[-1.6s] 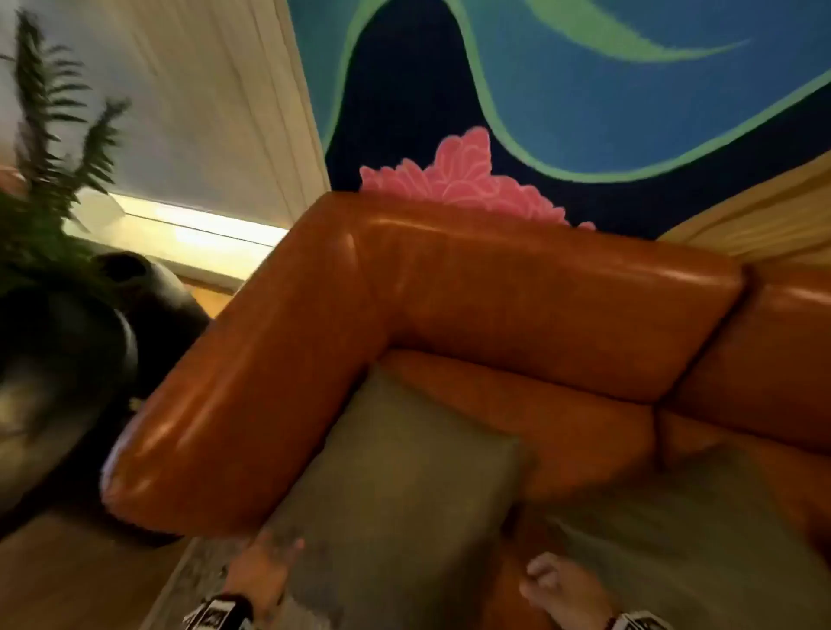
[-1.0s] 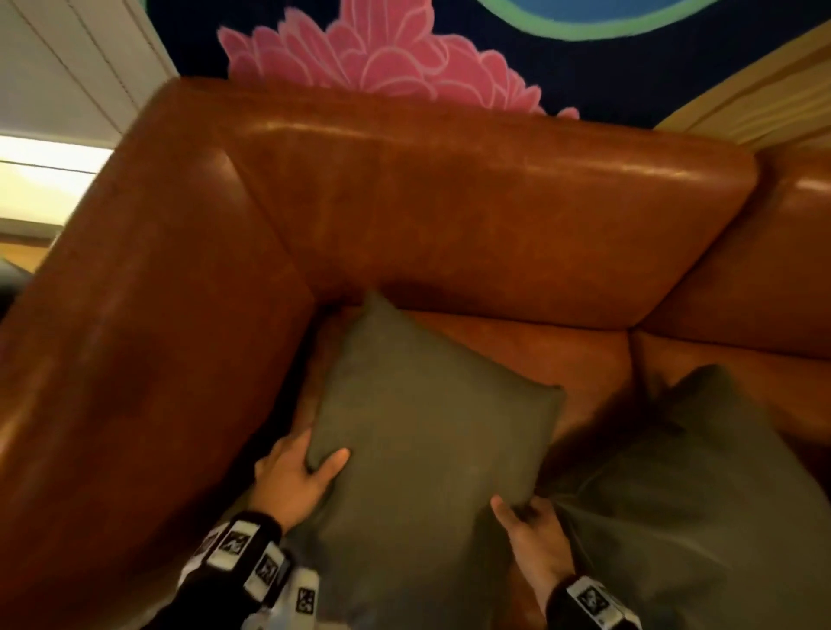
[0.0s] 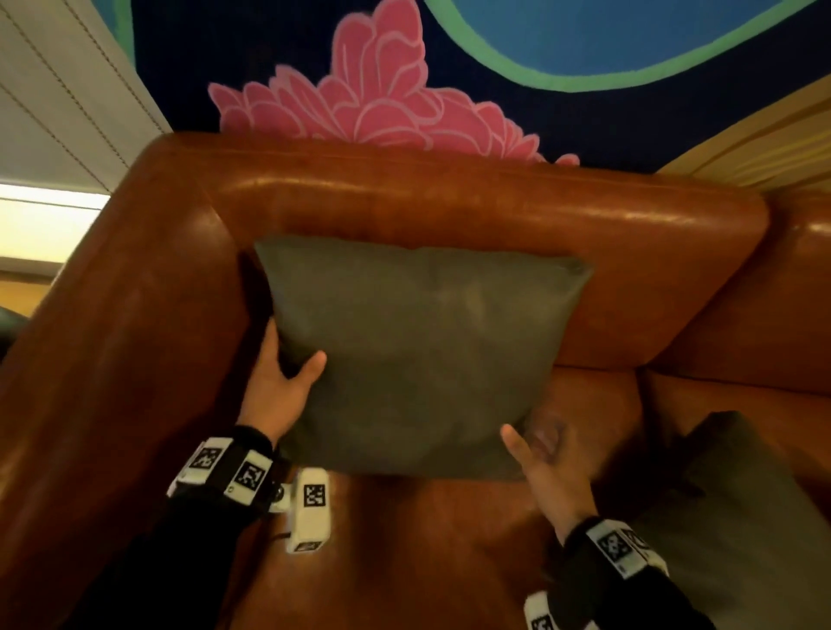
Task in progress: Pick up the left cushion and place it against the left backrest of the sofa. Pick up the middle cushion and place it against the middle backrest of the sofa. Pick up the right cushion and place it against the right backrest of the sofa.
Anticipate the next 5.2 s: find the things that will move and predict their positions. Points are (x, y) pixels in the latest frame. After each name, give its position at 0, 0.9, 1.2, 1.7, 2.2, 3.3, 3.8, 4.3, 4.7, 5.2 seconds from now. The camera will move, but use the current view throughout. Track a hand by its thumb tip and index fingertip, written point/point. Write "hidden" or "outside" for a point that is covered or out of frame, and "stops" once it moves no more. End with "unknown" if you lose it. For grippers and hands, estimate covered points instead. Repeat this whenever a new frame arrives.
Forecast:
olive green cushion: (734, 533) (734, 533) (760, 607) (802, 501) (757, 377) (715, 386) stops
left hand: (321, 348)/(273, 305) (505, 553)/(501, 545) (611, 567)/(543, 528) (744, 478)/(691, 447) (690, 393)/(653, 348) outside outside outside outside outside
right hand: (500, 423)/(542, 401) (765, 562)/(767, 558) outside outside outside outside outside outside outside outside

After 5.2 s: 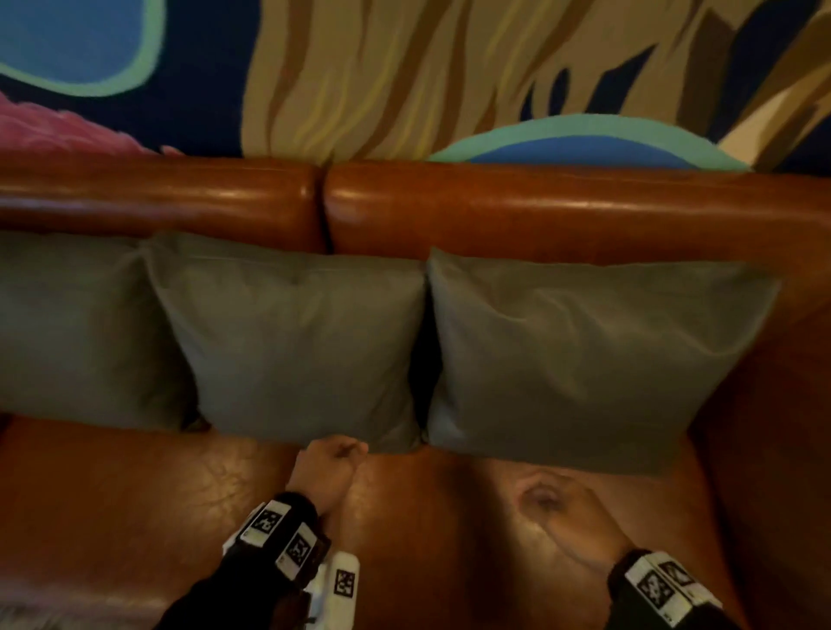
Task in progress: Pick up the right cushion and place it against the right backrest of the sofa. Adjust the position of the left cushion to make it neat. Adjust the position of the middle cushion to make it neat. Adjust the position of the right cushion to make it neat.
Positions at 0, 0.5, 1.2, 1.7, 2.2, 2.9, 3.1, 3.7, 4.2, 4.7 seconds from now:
olive green cushion: (71, 331) (71, 331) (112, 321) (101, 315) (87, 324) (87, 324) (87, 324) (87, 324) (87, 324) hidden
olive green cushion: (584, 357) (584, 357) (584, 357) (584, 357) (584, 357) (584, 357) (584, 357) (584, 357) (584, 357) (529, 359)
left hand: (370, 445)/(374, 455) (33, 388)/(19, 386) outside outside (20, 408)/(33, 407) (188, 310)/(196, 303) (186, 321)/(196, 309) (177, 322)/(191, 334) (337, 411)/(329, 434) (468, 338)/(461, 341)
right hand: (509, 512)/(514, 506) (139, 412)/(170, 383) (91, 333)/(137, 303) (20, 309)/(121, 288) (174, 416)/(190, 409) (315, 330)/(399, 312) (326, 339)/(397, 316) (358, 346)/(422, 329) (478, 454)/(492, 454) (662, 382)/(714, 376)

